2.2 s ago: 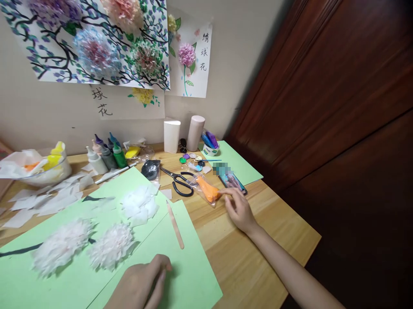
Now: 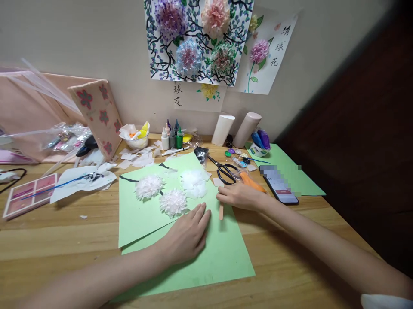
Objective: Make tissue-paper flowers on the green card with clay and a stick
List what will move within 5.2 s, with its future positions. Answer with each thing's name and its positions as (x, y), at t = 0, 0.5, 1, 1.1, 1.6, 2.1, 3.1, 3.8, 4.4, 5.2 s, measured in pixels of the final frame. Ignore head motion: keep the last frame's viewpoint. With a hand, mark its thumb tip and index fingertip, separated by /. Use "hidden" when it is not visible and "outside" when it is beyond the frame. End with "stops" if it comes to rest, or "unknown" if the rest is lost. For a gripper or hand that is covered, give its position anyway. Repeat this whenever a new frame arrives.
wooden craft stick: (221, 206) (215, 178) (212, 194) (214, 194) (207, 198) (214, 191) (276, 170) (294, 174) (293, 182) (208, 190)
left hand: (202, 231)/(210, 213) (204, 231)/(207, 217) (180, 213)/(182, 189) (179, 212)/(182, 190) (178, 203)/(179, 191) (180, 212)/(187, 206) (177, 208)/(182, 191) (175, 209)/(184, 191) (176, 207)/(183, 191) (178, 204)/(181, 193)
right hand: (223, 194)/(224, 200) (213, 178)/(202, 178) (198, 193)/(202, 190) (200, 191)/(203, 189) (199, 193)/(199, 192) (204, 190)/(208, 187) (269, 169)/(264, 171) (287, 174)/(277, 175) (281, 171)/(274, 172) (198, 193)/(202, 191)

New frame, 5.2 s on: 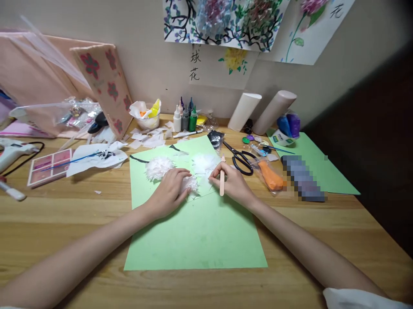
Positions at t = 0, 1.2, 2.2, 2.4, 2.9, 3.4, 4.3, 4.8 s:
wooden craft stick: (222, 177) (308, 173) (213, 190) (213, 192) (204, 189) (217, 192) (219, 199) (218, 193)
small white tissue square: (208, 181) (206, 187) (198, 185) (197, 187) (190, 189) (196, 190) stops
left hand: (190, 188)/(192, 177) (190, 190)/(195, 187) (189, 190)/(194, 191) (192, 195)/(194, 193) (185, 191)/(191, 190) stops
right hand: (211, 179)/(216, 177) (282, 170)/(297, 169) (204, 189)/(211, 187) (203, 192)/(208, 193) (196, 194)/(201, 197) (206, 187)/(208, 188) (203, 191)/(200, 200) (202, 187)/(199, 197)

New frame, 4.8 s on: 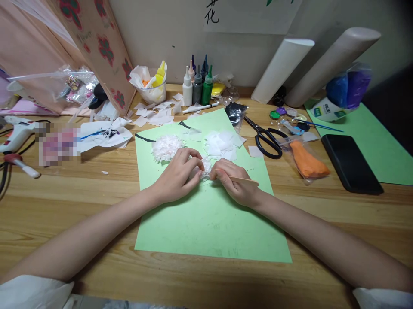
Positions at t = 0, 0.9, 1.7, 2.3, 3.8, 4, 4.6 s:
wooden craft stick: (237, 179) (231, 173) (225, 183) (232, 181) (240, 170) (255, 144) (239, 183)
small white tissue square: (206, 174) (205, 170) (202, 179) (208, 181) (205, 175) (209, 189) (211, 189)
left hand: (200, 173)/(202, 171) (201, 175)/(205, 166) (199, 171)/(200, 169) (202, 186)/(202, 184) (201, 179)/(199, 180) (204, 188)/(199, 188) (204, 188)/(200, 188)
right hand: (217, 171)/(213, 183) (216, 172)/(217, 171) (210, 182)/(216, 187) (213, 184)/(222, 185) (222, 166)/(228, 167) (240, 143)/(243, 141) (231, 181)/(221, 189)

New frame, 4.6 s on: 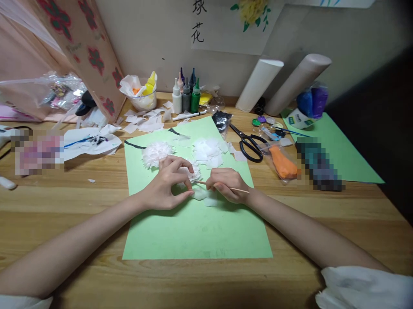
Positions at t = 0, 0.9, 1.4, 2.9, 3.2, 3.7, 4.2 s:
wooden craft stick: (224, 186) (224, 179) (223, 191) (226, 171) (226, 172) (231, 178) (232, 182)
small white tissue square: (199, 193) (195, 182) (194, 181) hidden hidden hidden hidden
left hand: (193, 192)/(189, 193) (189, 183)/(185, 186) (188, 183)/(184, 185) (196, 201)/(205, 197) (201, 203)/(201, 198) (200, 199)/(200, 199) (204, 203)/(202, 201)
right hand: (216, 185)/(208, 193) (218, 177)/(209, 185) (214, 188)/(208, 195) (209, 167)/(213, 175) (211, 168)/(216, 178) (220, 170)/(222, 184) (227, 175)/(222, 190)

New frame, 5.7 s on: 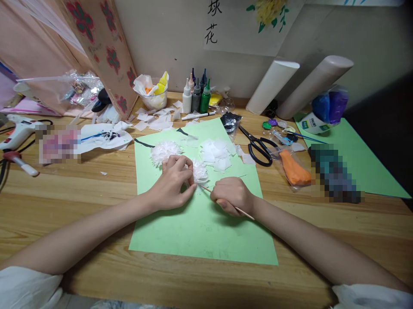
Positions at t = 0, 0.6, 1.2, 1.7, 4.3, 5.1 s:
wooden craft stick: (227, 203) (225, 189) (224, 191) (224, 182) (223, 171) (237, 157)
left hand: (195, 185)/(192, 185) (195, 184)/(193, 183) (193, 180)/(191, 180) (193, 183)/(198, 159) unknown
right hand: (218, 201)/(217, 206) (214, 177)/(216, 194) (214, 182)/(215, 198) (216, 169)/(216, 187) (216, 173)/(212, 151) (220, 162)/(225, 161)

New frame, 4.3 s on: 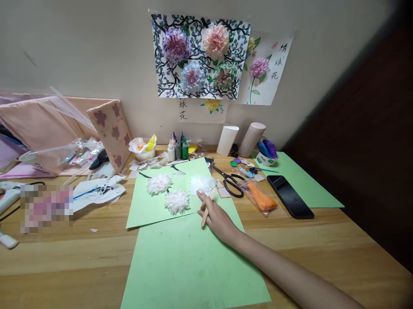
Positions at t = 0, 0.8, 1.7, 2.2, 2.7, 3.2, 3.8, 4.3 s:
wooden craft stick: (208, 209) (216, 195) (225, 188) (232, 183) (241, 176) (222, 181) (199, 208) (204, 207)
small white tissue square: hidden hidden (204, 187) (202, 192) (202, 192) (203, 187) (184, 216) (185, 223)
right hand: (202, 212)/(196, 192) (203, 201)/(207, 200) (212, 190)/(216, 191) unknown

